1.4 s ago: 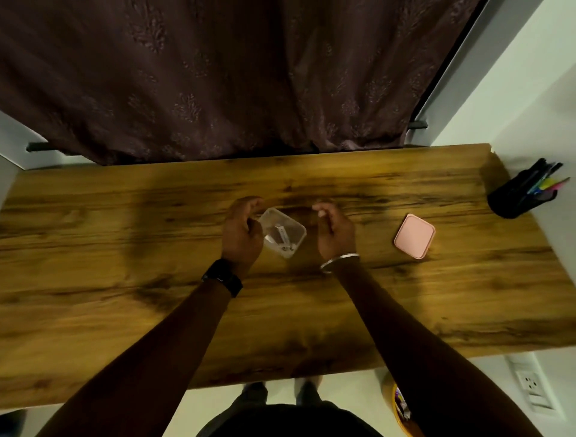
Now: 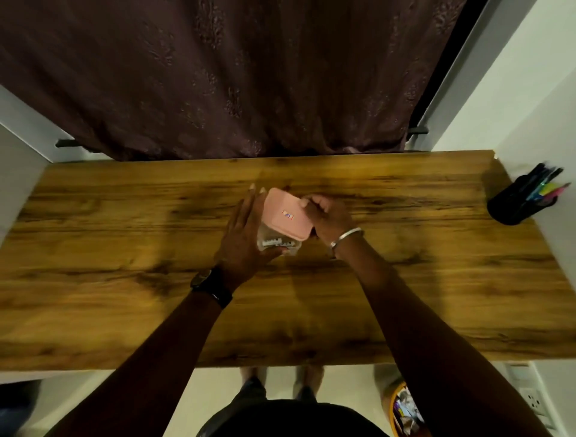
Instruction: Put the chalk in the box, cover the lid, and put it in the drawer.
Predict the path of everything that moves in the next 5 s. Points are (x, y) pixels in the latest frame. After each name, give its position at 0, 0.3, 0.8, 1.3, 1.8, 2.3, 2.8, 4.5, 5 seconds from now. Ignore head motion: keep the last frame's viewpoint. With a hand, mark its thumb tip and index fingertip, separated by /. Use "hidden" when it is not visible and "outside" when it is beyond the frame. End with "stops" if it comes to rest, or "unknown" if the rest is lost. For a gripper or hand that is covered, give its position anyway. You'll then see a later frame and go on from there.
clear plastic box: (280, 236) (278, 242) (281, 244) (277, 244) (277, 252) (233, 324) (210, 380) hidden hidden
pink lid: (288, 214) (273, 232) (280, 233) (277, 234) (275, 243) (230, 319) (210, 374) outside (168, 425)
left hand: (289, 250)/(260, 192) (275, 253)/(263, 208) (288, 259)/(278, 214) (277, 261)/(272, 216) (277, 265)/(268, 223) (229, 335)/(206, 294) (177, 377)/(202, 379) outside (163, 414)/(154, 411)
right hand: (301, 202)/(297, 207) (272, 215)/(276, 212) (281, 255)/(289, 218) (286, 244)/(286, 217) (284, 259)/(285, 220) (231, 346)/(251, 296) (209, 401)/(237, 345) unknown

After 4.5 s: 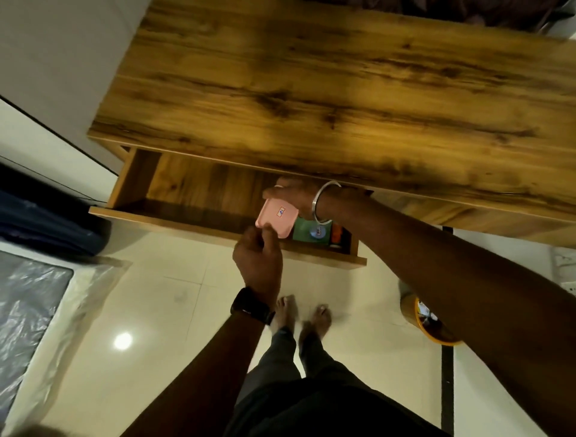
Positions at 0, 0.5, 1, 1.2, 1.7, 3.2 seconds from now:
wooden drawer: (229, 205) (229, 205) (229, 205) (229, 205) (228, 212) (235, 179)
left hand: (266, 231)/(271, 245) (276, 211)/(264, 212) (272, 218)/(264, 218) (271, 219)/(264, 226) (251, 255)/(248, 240) (264, 174)/(257, 163)

